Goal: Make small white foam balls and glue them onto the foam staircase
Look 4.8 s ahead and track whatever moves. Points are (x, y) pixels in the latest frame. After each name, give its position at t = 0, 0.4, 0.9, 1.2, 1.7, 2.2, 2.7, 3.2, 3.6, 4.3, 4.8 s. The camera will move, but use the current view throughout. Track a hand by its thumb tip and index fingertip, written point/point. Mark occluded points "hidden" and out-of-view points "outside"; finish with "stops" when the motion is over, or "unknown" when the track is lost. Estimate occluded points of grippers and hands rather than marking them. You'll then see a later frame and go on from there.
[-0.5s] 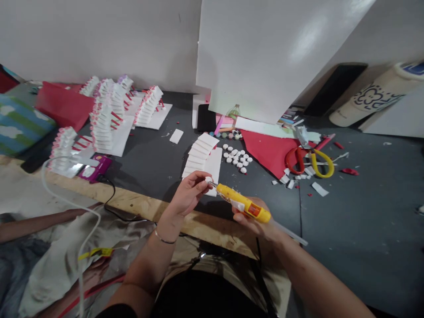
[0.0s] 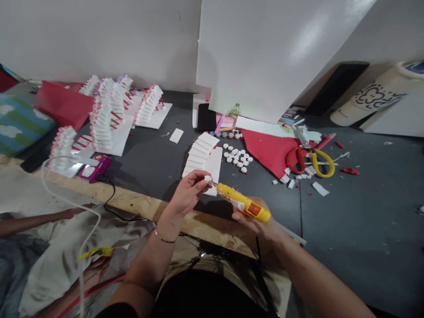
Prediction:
yellow hot glue gun: (242, 201) (243, 201) (245, 200) (242, 202) (266, 192) (260, 193) (260, 192) (262, 193) (258, 193) (216, 202) (217, 201)
small white foam ball: (208, 179) (208, 179) (209, 180) (207, 180) (180, 175) (182, 186) stops
left hand: (209, 182)/(207, 178) (209, 182)/(208, 178) (210, 183)/(207, 178) (210, 182)/(206, 179) (183, 179)/(178, 174) (184, 191)/(184, 185) (184, 190)/(184, 186) (188, 190)/(183, 188) (182, 189)/(184, 186) stops
right hand: (229, 214)/(243, 220) (229, 212)/(243, 218) (230, 212)/(244, 218) (229, 213)/(243, 219) (253, 205)/(247, 207) (245, 204)/(244, 208) (245, 203)/(244, 206) (248, 203)/(244, 205) (243, 205)/(241, 205) (210, 215)/(211, 205) (210, 214)/(210, 205)

